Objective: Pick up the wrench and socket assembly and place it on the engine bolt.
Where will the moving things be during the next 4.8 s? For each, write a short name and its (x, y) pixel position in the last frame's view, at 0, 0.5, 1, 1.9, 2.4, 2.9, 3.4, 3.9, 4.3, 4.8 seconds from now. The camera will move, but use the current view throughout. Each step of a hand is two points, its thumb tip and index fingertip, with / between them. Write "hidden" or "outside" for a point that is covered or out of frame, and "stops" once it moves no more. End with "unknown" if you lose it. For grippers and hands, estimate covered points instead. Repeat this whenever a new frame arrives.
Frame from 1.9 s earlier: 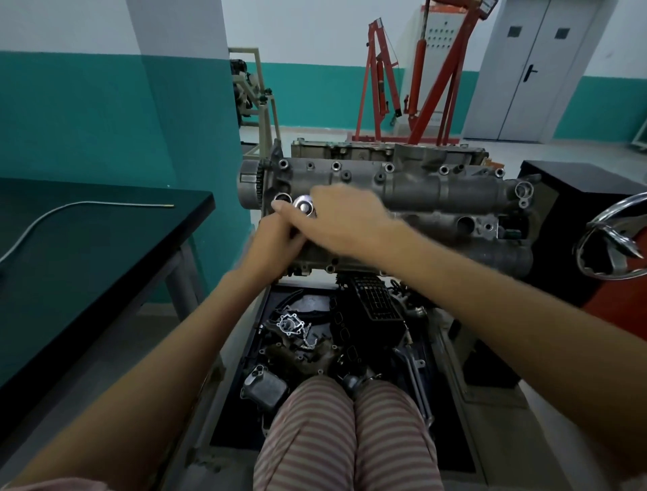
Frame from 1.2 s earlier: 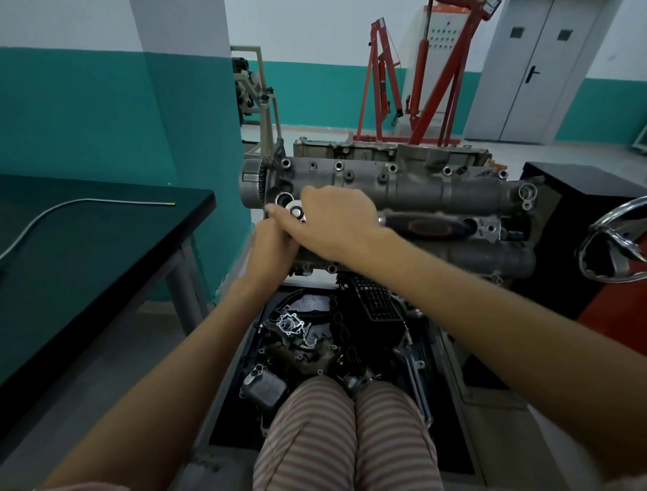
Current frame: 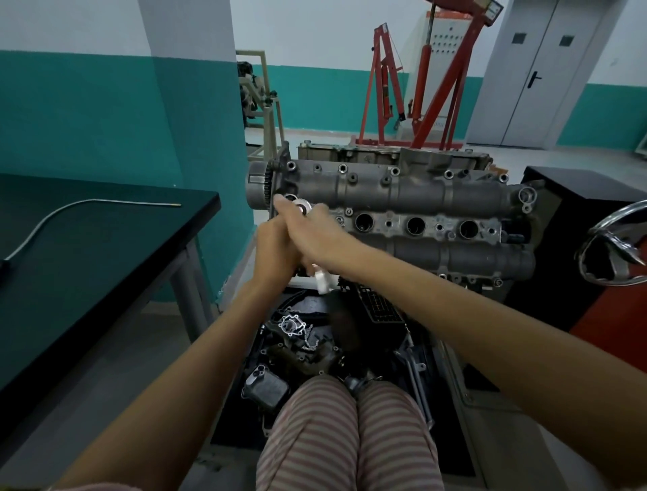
ratchet wrench with black handle: (325, 278) (316, 278) (343, 270) (302, 284) (342, 275) (304, 284) (299, 284) (322, 276) (305, 283) (310, 282)
right hand: (277, 197)/(295, 221) (282, 188)/(288, 231) (274, 196)/(301, 232) (283, 202)/(286, 231) (281, 200)/(305, 223) (280, 204)/(287, 235) (273, 205)/(284, 229) (276, 192)/(288, 235) (285, 200)/(285, 238) (289, 186)/(289, 234)

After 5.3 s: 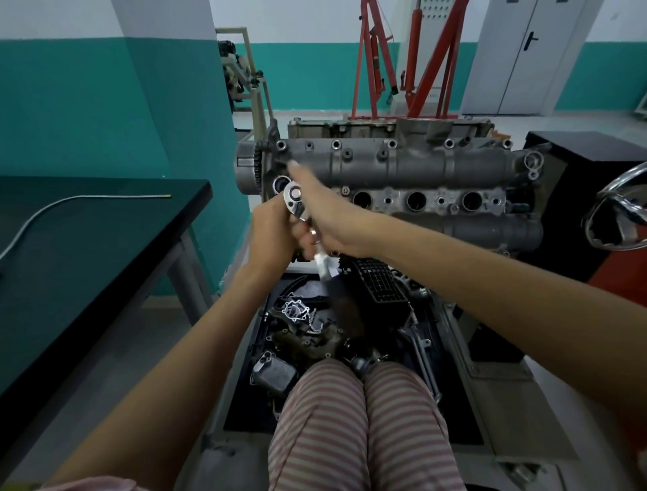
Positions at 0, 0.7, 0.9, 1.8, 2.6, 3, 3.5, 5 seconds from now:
ratchet wrench with black handle: (322, 263) (389, 175) (304, 267) (391, 184) (313, 269) (387, 201) (382, 172) (375, 220)
left hand: (292, 210)/(299, 224) (303, 202)/(307, 210) (300, 206)/(308, 222) (301, 207)/(307, 212) (301, 211)/(311, 194) (299, 215)/(308, 220) (302, 207)/(306, 213) (307, 209)/(316, 206)
right hand: (288, 163)/(294, 220) (274, 169)/(322, 197) (287, 174)/(292, 213) (318, 194)/(320, 183) (284, 238)/(282, 243) (308, 209)/(320, 196) (316, 189)/(321, 182) (316, 207)/(327, 213)

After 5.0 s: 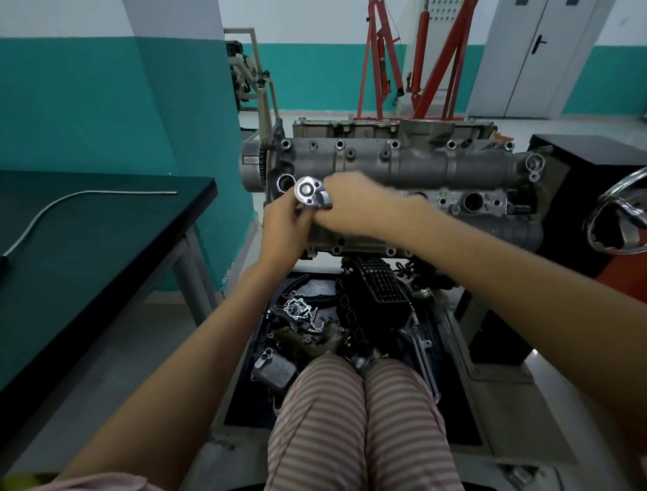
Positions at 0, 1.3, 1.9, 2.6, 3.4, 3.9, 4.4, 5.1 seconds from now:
ratchet wrench with black handle: (376, 219) (352, 250) (325, 265) (392, 191) (347, 255) (372, 226) (390, 187) (343, 249)
left hand: (310, 207)/(318, 204) (302, 215)/(316, 214) (309, 211)/(316, 207) (314, 202)/(316, 205) (308, 209)/(316, 206) (306, 212)/(324, 201) (307, 208)/(316, 209) (301, 215)/(313, 221)
right hand: (318, 205)/(329, 211) (306, 217)/(316, 220) (291, 238)/(295, 242) (329, 188)/(338, 188) (301, 220)/(310, 228) (307, 208)/(325, 212) (315, 195)/(335, 197) (284, 218)/(302, 224)

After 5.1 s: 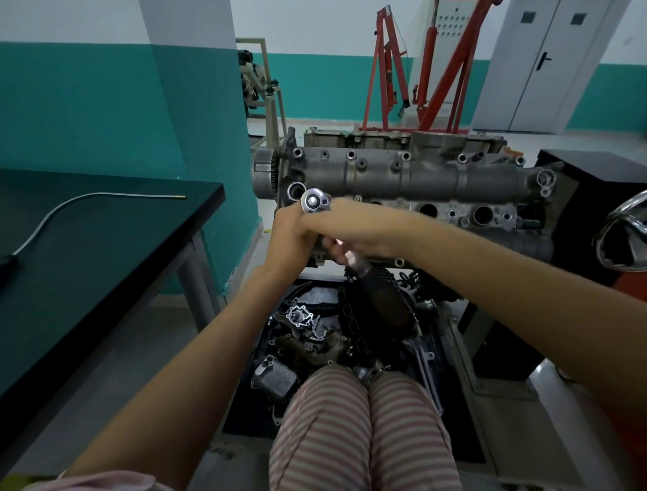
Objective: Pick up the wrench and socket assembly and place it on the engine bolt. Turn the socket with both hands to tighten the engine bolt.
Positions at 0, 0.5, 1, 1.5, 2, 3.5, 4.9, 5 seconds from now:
ratchet wrench with black handle: (353, 259) (321, 274) (329, 272) (345, 270) (363, 263) (364, 146) stops
left hand: (311, 223)/(323, 230) (310, 214)/(319, 225) (315, 222)/(325, 217) (318, 212)/(334, 206) (319, 217)/(327, 216) (321, 198)/(320, 190) (322, 203)/(311, 205) (324, 203)/(308, 206)
right hand: (296, 227)/(314, 233) (283, 223)/(304, 233) (293, 231)/(306, 236) (302, 200)/(310, 233) (307, 194)/(316, 224) (319, 225)/(314, 199) (312, 211)/(321, 200) (316, 209)/(323, 207)

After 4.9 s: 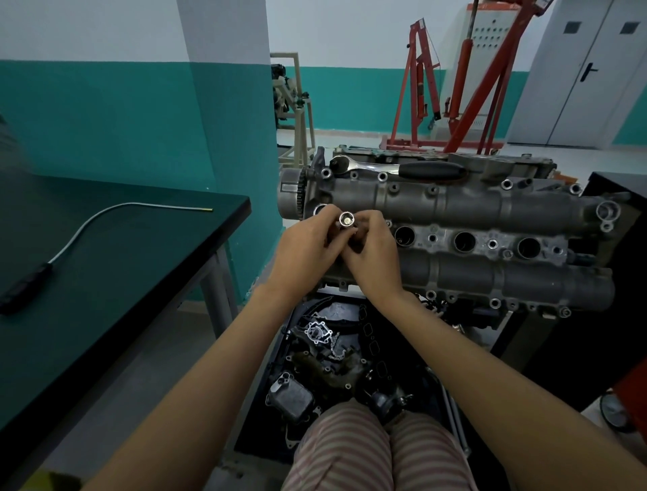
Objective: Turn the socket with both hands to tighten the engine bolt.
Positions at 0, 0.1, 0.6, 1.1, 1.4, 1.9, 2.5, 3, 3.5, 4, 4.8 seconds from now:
left hand: (350, 228)/(338, 229) (352, 227)/(335, 231) (351, 227)/(335, 233) (353, 224)/(332, 233) (348, 228)/(348, 212) (346, 227)/(344, 218) (351, 225)/(338, 229) (356, 223)/(333, 236) (359, 223)/(337, 228) (361, 228)/(346, 210) (361, 226)/(341, 225)
right hand: (339, 234)/(348, 222) (343, 232)/(350, 230) (337, 235)/(348, 223) (338, 235)/(348, 220) (349, 235)/(340, 222) (348, 234)/(338, 222) (342, 235)/(343, 209) (339, 237)/(348, 210) (340, 236)/(348, 225) (348, 233)/(339, 223) (345, 233)/(347, 231)

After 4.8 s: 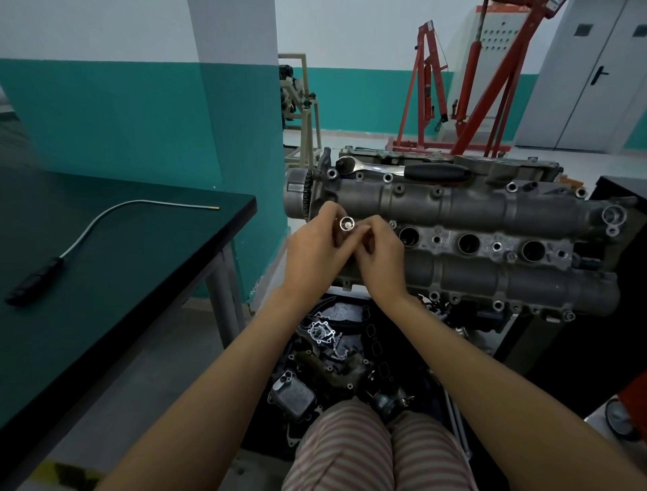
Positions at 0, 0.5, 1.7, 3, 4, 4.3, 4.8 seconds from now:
right hand: (350, 233)/(351, 231) (353, 233)/(349, 233) (342, 241)/(348, 221) (347, 232)/(349, 231) (349, 231)/(351, 232) (346, 233)/(352, 211) (347, 233)/(352, 215)

